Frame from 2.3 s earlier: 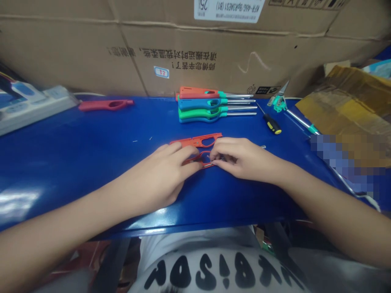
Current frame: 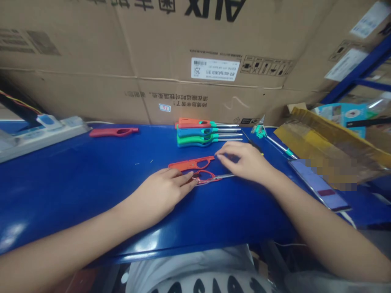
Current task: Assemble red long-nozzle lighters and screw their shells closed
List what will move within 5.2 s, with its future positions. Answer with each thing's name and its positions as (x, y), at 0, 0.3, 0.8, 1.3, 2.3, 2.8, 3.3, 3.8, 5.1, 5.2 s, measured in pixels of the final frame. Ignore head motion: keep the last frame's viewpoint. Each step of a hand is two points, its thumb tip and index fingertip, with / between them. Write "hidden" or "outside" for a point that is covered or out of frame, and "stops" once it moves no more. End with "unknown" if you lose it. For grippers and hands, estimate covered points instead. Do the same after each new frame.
small green plastic trigger: hidden hidden hidden (258, 141) (231, 156) (232, 155) (226, 155) (223, 155) (203, 178) (203, 178)
left hand: (184, 189)/(198, 182) (184, 184)/(198, 179) (187, 185)/(195, 181) (190, 186)/(198, 183) stops
right hand: (221, 157)/(217, 158) (258, 136)/(253, 131) (260, 141)/(261, 136) (262, 141)/(257, 136) (230, 145)/(234, 155) (228, 159)/(229, 158) (236, 150)/(229, 150) (224, 159)/(229, 160) (210, 178)/(208, 180) (210, 178)/(208, 181)

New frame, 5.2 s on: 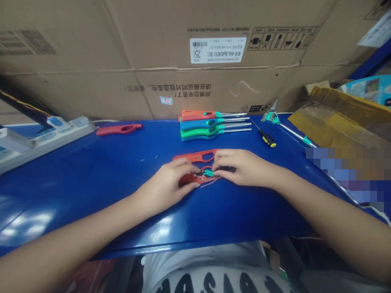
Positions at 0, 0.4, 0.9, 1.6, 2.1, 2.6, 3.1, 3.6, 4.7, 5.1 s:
left hand: (198, 181)/(202, 173) (197, 182)/(202, 174) (198, 182)/(202, 175) (201, 182)/(202, 174) (205, 184)/(207, 176) (202, 179)/(204, 178) (200, 176)/(203, 168) (194, 179)/(202, 168) stops
right hand: (216, 173)/(214, 176) (217, 173)/(214, 175) (216, 174)/(218, 176) (218, 177)/(217, 180) (212, 179)/(207, 173) (223, 172)/(222, 175) (227, 171)/(227, 174) (227, 170)/(232, 173) (236, 134)/(235, 136) (268, 119)/(261, 114)

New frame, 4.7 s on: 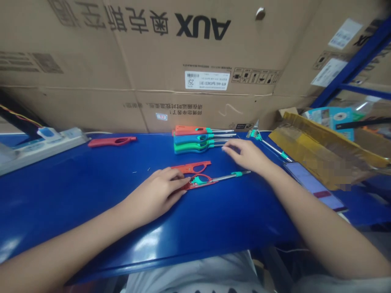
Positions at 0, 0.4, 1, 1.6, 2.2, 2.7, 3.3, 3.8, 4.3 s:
small silver igniter part with wire: hidden hidden (255, 138) (190, 166) (183, 171) (185, 176) (192, 181) (193, 184) (193, 185)
left hand: (185, 190)/(192, 184) (186, 191)/(197, 184) (185, 193)/(197, 183) (192, 177)/(198, 169) (188, 171)/(187, 166) (190, 175)/(190, 171) (194, 184)/(194, 179) (193, 188)/(195, 185) (194, 189)/(197, 187)
right hand: (224, 149)/(223, 151) (251, 136)/(246, 131) (248, 139)/(250, 136) (195, 174)/(196, 172) (201, 192)/(201, 191) (204, 185)/(207, 182) (201, 186)/(199, 186) (202, 183)/(197, 185) (201, 186)/(196, 188)

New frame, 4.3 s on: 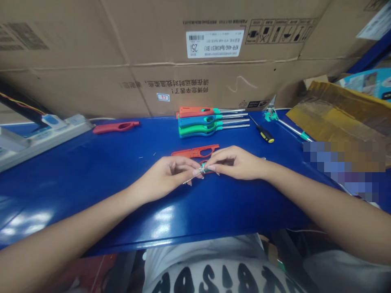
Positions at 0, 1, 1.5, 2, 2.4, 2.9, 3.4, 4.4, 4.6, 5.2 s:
left hand: (202, 173)/(204, 171) (203, 174)/(205, 173) (205, 174)/(206, 173) (204, 170)/(205, 168) (205, 170)/(205, 171) (204, 170)/(204, 172) (203, 168)/(204, 170) (194, 170)/(195, 171) (195, 174)/(193, 173) (185, 179)/(187, 175)
right hand: (209, 170)/(204, 172) (209, 172)/(210, 176) (208, 173)/(210, 178) (208, 166)/(210, 168) (207, 169)/(210, 170) (205, 168)/(209, 169) (208, 166)/(207, 169) (207, 164)/(205, 167) (207, 164)/(205, 166) (210, 168)/(199, 164)

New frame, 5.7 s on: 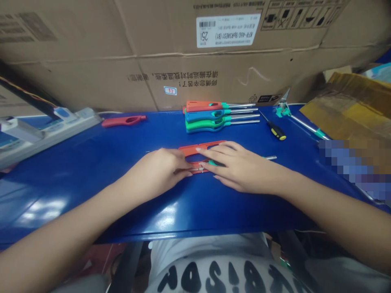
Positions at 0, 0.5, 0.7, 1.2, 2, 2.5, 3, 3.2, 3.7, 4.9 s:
left hand: (193, 173)/(196, 173) (194, 172)/(196, 173) (190, 171)/(192, 172) (189, 171)/(192, 172) (188, 171)/(193, 170) (193, 172)/(198, 171) (192, 171)/(196, 169) (195, 174)/(197, 171) (195, 172)/(194, 171) (200, 176)/(213, 171)
right hand: (217, 176)/(203, 167) (216, 179)/(209, 175) (215, 180)/(205, 174) (215, 184)/(201, 171) (215, 184)/(202, 168) (218, 180)/(203, 169) (218, 180)/(204, 169) (219, 181)/(204, 170) (220, 182)/(203, 169) (226, 171)/(218, 158)

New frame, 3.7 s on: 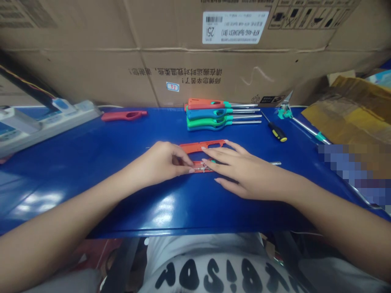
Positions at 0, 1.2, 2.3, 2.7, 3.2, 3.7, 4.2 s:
left hand: (195, 170)/(194, 168) (200, 174)/(213, 170) (201, 175)/(217, 169) (201, 175)/(216, 169) (201, 172)/(216, 168) stops
right hand: (220, 181)/(203, 167) (227, 170)/(219, 157) (224, 166)/(223, 166) (224, 166)/(223, 166) (229, 164)/(227, 165) (236, 162)/(241, 163) (232, 167)/(235, 159)

